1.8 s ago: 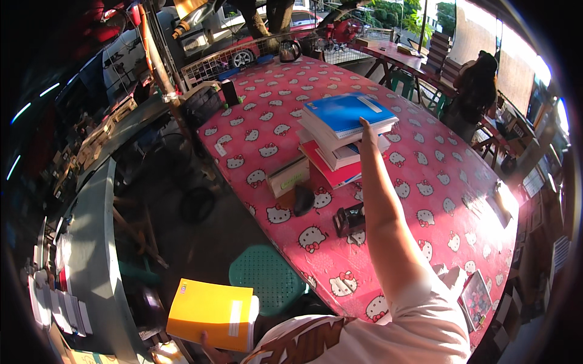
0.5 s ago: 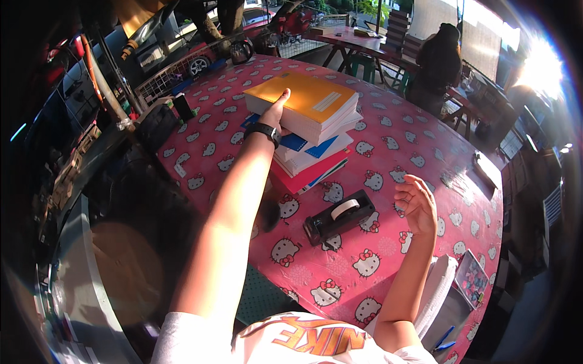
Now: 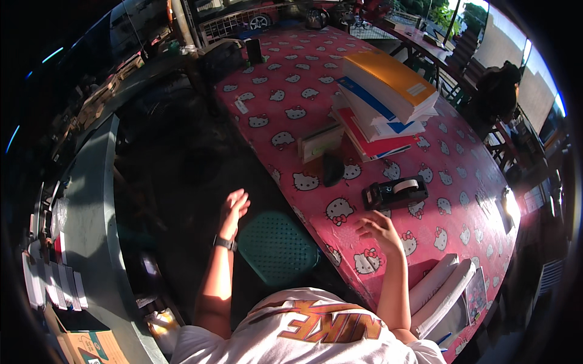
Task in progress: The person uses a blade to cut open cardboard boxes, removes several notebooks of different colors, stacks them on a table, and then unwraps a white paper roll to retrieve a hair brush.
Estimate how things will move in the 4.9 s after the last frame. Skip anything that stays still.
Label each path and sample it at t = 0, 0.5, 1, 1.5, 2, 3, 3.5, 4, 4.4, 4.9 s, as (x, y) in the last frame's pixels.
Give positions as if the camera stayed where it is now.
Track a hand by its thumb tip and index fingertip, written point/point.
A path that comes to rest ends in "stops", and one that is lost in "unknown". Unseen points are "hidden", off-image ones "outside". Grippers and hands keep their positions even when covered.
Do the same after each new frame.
paper-wrapped bundle of black coils: (430, 285) (430, 285) (430, 285) (430, 285) (430, 285) (411, 245) (399, 247) (397, 268) stops
blue-handled cutters: (442, 344) (442, 344) (442, 344) (442, 344) (443, 343) (465, 299) (446, 332) stops
left hand: (244, 201)/(243, 194) (221, 332)/(221, 329) (226, 293)/(226, 289) (362, 322)/(367, 313) (411, 294)/(413, 273) (405, 236)/(409, 255) (354, 257)/(360, 252) (351, 290)/(356, 280) (357, 284)/(356, 277) (360, 289)/(356, 278)
right hand: (365, 222)/(360, 216) (250, 285)/(252, 271) (299, 328)/(308, 315) outside (433, 349)/(438, 346) (473, 301)/(473, 297) (462, 318)/(469, 315) (438, 237)/(441, 234) (434, 233)/(433, 234) (435, 231)/(435, 231)

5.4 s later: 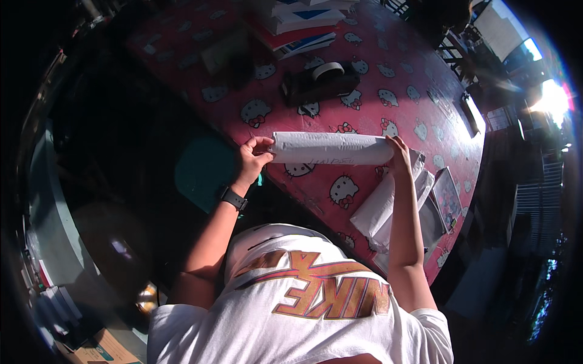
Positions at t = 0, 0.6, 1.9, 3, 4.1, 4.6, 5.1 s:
paper-wrapped bundle of black coils: (332, 148) (283, 146) (284, 149) (285, 149) (302, 129) (282, 133) (303, 142)
left hand: (270, 153)/(269, 141) (221, 129)/(223, 121) (231, 143)/(231, 137) (232, 141)/(229, 140) (245, 114)/(245, 110) (243, 103)/(243, 101) (244, 103)/(243, 102)
right hand: (384, 138)/(382, 139) (351, 168)/(352, 161) (359, 168)/(367, 158) (358, 173)/(364, 160) (358, 165)/(362, 163) (343, 180)/(353, 158) (346, 194)/(358, 171)

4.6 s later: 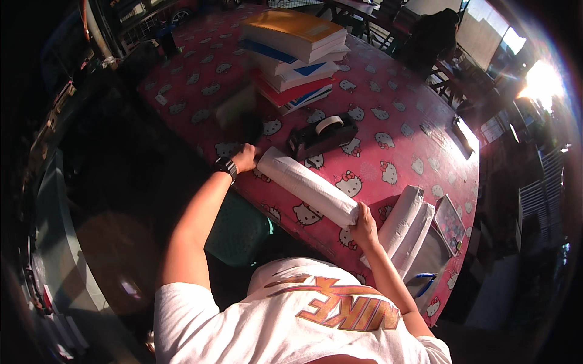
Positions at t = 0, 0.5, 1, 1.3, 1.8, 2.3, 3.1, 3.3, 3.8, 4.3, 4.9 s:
paper-wrapped bundle of black coils: (308, 187) (324, 196) (328, 208) (324, 206) (327, 200) (318, 208) (338, 214) (336, 209) (338, 209) (338, 209) (347, 215)
blue-handled cutters: (425, 281) (425, 281) (425, 281) (425, 281) (425, 281) (425, 281) (425, 281) (425, 281) (436, 279) (450, 281) (388, 175)
black tape dispenser: (322, 136) (322, 136) (349, 139) (398, 134) stops
left hand: (271, 158)/(271, 156) (272, 159)/(271, 157) (329, 160)/(318, 140) (390, 158)/(375, 140) (272, 157)/(266, 158) (274, 164)/(278, 167) (342, 163)/(342, 156) (359, 171)/(352, 156) (316, 187)/(315, 189) (326, 193)/(321, 190) (357, 196)/(343, 182)
right hand: (361, 227)/(370, 207) (364, 239)/(374, 218) (364, 246)/(374, 220) (362, 245)/(371, 220) (366, 239)/(370, 216) (358, 249)/(363, 228) (440, 274)/(445, 270) (429, 301)/(435, 300) (425, 301)/(433, 299) (445, 301)/(445, 302) (378, 181)/(380, 187)

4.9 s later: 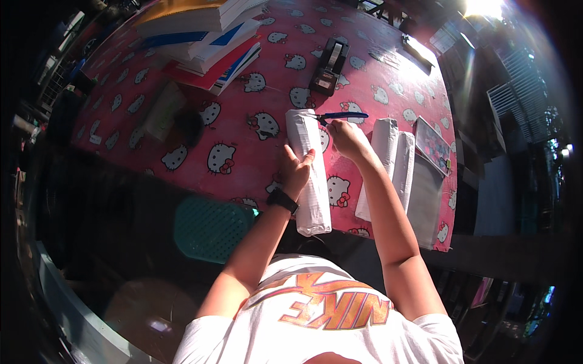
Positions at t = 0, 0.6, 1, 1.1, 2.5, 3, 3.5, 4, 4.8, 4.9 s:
paper-wrapped bundle of black coils: (309, 173) (309, 169) (306, 161) (297, 162) (304, 171) (303, 172) (302, 172) (307, 170) (287, 145) (278, 144)
blue-handled cutters: (337, 117) (318, 125) (331, 167) (333, 197) (361, 154) stops
left hand: (311, 151)/(289, 141) (300, 143)/(287, 135) (293, 135)/(278, 133) (279, 134)/(265, 132) (299, 147)/(290, 157) (297, 148)/(287, 155) (297, 146)/(285, 150) (313, 162)/(284, 161) (246, 142)/(277, 129) (238, 139)/(274, 125)
right hand: (327, 126)/(331, 131) (316, 135)/(318, 137) (328, 177)/(329, 179) (323, 203)/(325, 201) (309, 164)/(311, 155) (309, 159)/(310, 154) (328, 213)/(327, 208) (316, 173)/(322, 169) (317, 138)/(310, 145) (315, 139)/(307, 145)

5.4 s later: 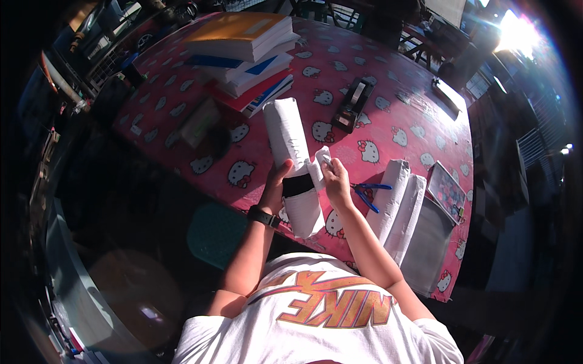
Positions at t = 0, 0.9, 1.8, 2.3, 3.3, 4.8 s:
paper-wrapped bundle of black coils: (294, 171) (247, 165) (222, 164) (242, 168) (258, 173) (258, 156)
crumpled strip of white paper: (320, 166) (327, 192) (320, 191) (321, 164) stops
left hand: (286, 161)/(294, 157) (214, 160)/(240, 143) (202, 160)/(217, 152) (218, 157)/(245, 151) (229, 158)/(262, 152) (250, 153)/(254, 143)
right hand: (320, 163)/(319, 165) (356, 174)/(361, 169) (347, 195)/(347, 196) (302, 185)/(300, 175) (309, 197)/(307, 188) (289, 190)/(287, 168)

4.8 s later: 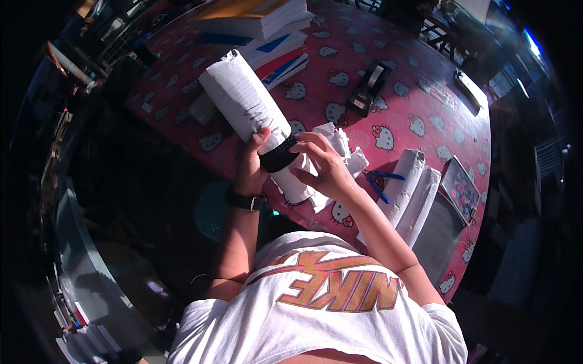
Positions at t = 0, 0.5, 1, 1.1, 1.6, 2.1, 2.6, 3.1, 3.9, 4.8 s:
paper-wrapped bundle of black coils: (267, 135) (284, 146) (294, 158) (300, 163) (304, 169) (300, 166) (288, 159) (335, 186) (300, 203) (307, 200)
torn piece of white paper: hidden hidden hidden hidden hidden (311, 221) (352, 172) stops
white paper sleeve: hidden hidden hidden hidden hidden (282, 130) (281, 120) (354, 152) (321, 197) (379, 135)
left hand: (259, 131)/(264, 121) (287, 136)/(287, 130) (296, 139)/(300, 140) (302, 144)/(307, 145) (308, 151)/(314, 156) (291, 141)/(302, 147) (270, 138)/(290, 142) (310, 210)/(340, 201) (284, 218)/(283, 187) (283, 228)/(274, 197)
right hand: (296, 172)/(295, 149) (306, 180)/(308, 173) (319, 185)/(316, 184) (326, 189)/(322, 188) (321, 192)/(320, 187) (329, 212)/(328, 209) (343, 159)/(355, 139) (383, 156)/(357, 124) (355, 191)/(357, 180) (360, 240)/(361, 242)

